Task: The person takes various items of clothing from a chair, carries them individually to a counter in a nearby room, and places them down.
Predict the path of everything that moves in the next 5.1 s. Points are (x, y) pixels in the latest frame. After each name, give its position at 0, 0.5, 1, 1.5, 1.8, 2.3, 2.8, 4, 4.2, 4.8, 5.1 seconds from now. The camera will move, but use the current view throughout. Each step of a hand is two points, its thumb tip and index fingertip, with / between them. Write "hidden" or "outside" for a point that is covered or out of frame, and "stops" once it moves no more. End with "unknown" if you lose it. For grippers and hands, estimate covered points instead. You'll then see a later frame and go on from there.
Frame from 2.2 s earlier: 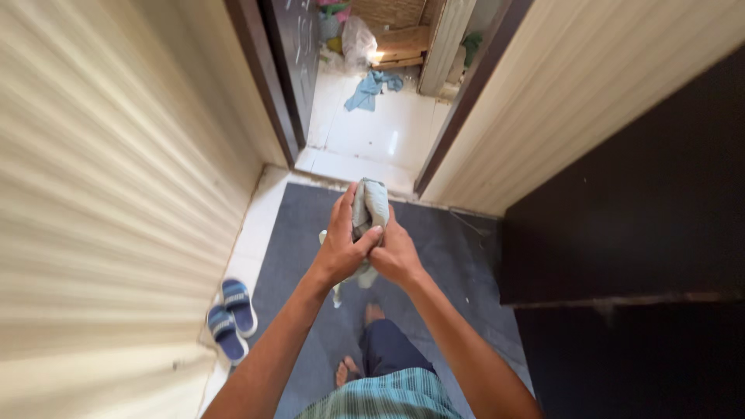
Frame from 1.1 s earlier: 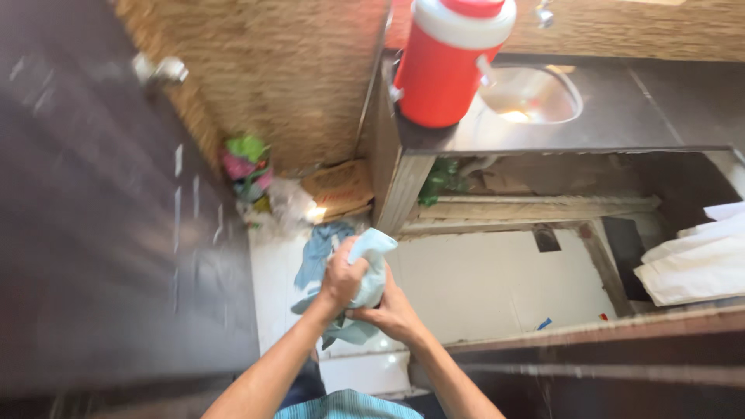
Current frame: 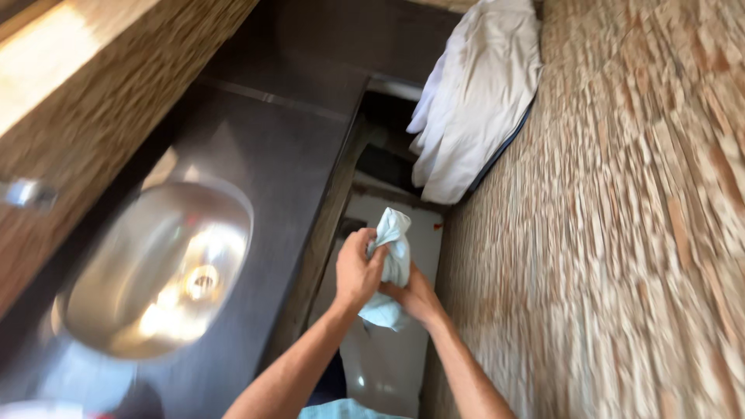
pale mint-blue shirt: (391, 265) (417, 172) (484, 87) (480, 92) (480, 92) (480, 92) (480, 92) hidden hidden hidden hidden
left hand: (384, 247)/(377, 235) (439, 95)/(437, 94) outside (481, 59)/(490, 36) (487, 38)/(499, 21) (500, 54)/(522, 40) (520, 145)/(554, 144) outside outside outside outside
right hand: (379, 287)/(386, 256) (429, 149)/(429, 147) (512, 36)/(503, 43) (479, 66)/(506, 52) (480, 55)/(513, 43) (494, 70)/(521, 55) (509, 153)/(547, 157) outside outside unknown

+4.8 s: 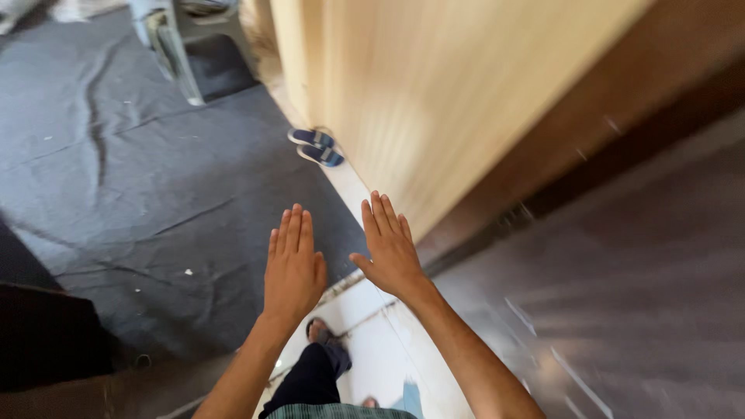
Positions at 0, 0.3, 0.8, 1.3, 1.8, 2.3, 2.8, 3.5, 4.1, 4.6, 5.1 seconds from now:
grey-blue garment: (157, 14) (157, 14) (157, 14) (157, 14) (157, 14) (157, 14) (157, 14) outside outside outside outside
left hand: (315, 257)/(304, 215) (273, 167)/(252, 129) (179, 49)/(145, 17) outside outside outside outside outside outside outside outside
right hand: (353, 257)/(366, 203) (298, 170)/(301, 122) (211, 73)/(209, 31) outside outside outside outside outside outside outside outside

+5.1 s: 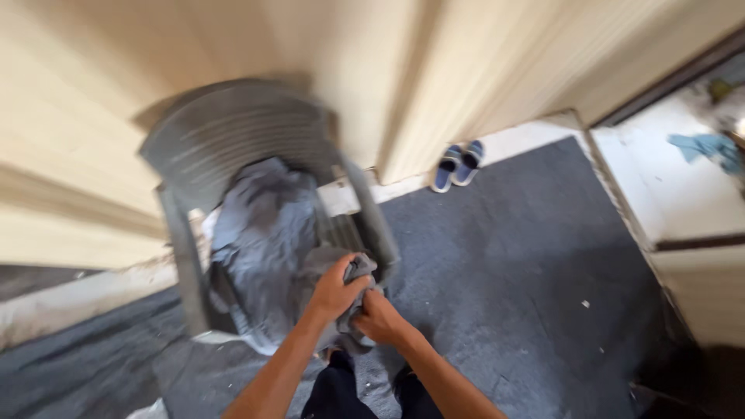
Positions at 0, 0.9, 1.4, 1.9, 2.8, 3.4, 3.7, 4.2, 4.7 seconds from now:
grey-blue garment: (346, 285) (614, 205) outside outside outside outside outside outside outside
left hand: (365, 275)/(353, 251) (691, 166)/(683, 151) outside outside outside outside outside outside outside
right hand: (357, 317)/(346, 299) (660, 192)/(651, 189) outside outside outside outside outside outside outside

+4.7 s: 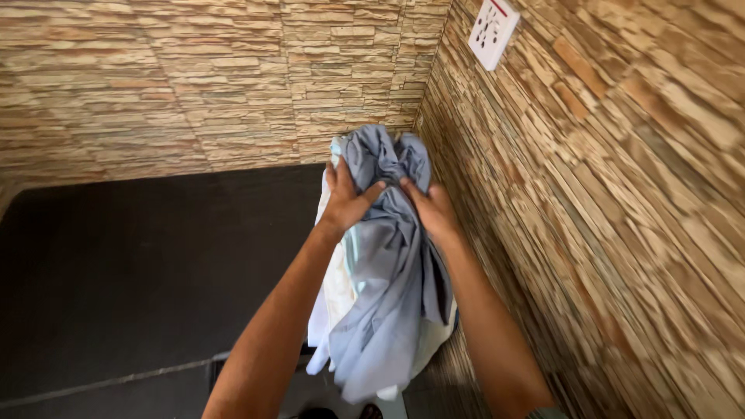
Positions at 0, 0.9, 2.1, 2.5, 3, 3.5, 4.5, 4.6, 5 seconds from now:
grey-blue garment: (387, 256) (360, 228) (430, 322) hidden hidden hidden hidden hidden hidden
left hand: (382, 187)/(343, 155) (361, 187)/(359, 164) outside outside unknown
right hand: (408, 187)/(404, 188) (364, 231)/(393, 203) outside outside unknown

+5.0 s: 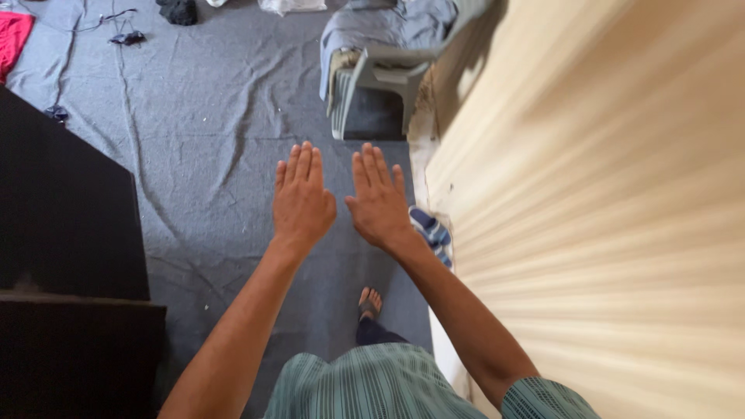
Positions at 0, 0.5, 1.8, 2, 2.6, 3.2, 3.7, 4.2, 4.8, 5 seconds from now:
grey collared shirt: (378, 29) (378, 29) (378, 29) (378, 29) (378, 29) (403, 27) (392, 34) (370, 11) outside outside
left hand: (322, 192)/(313, 150) (255, 39)/(243, 2) outside outside outside (420, 0)/(427, 6) (382, 8)/(383, 13) outside outside outside
right hand: (347, 200)/(358, 154) (290, 48)/(292, 8) outside outside outside outside (404, 3)/(410, 25) outside outside outside

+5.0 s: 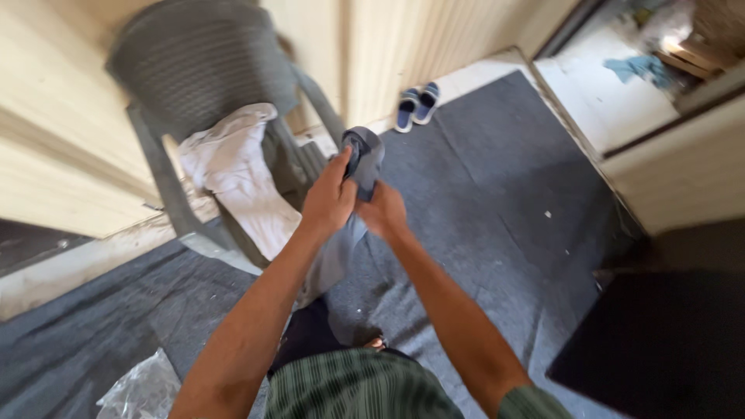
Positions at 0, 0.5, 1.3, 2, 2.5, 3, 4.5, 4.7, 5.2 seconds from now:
grey collared shirt: (355, 192) (466, 188) (627, 34) outside outside outside outside outside outside
left hand: (352, 181)/(348, 145) (478, 146)/(490, 133) outside outside outside outside outside outside outside
right hand: (352, 197)/(365, 189) (448, 183)/(472, 161) (601, 35)/(611, 32) outside outside outside outside outside outside

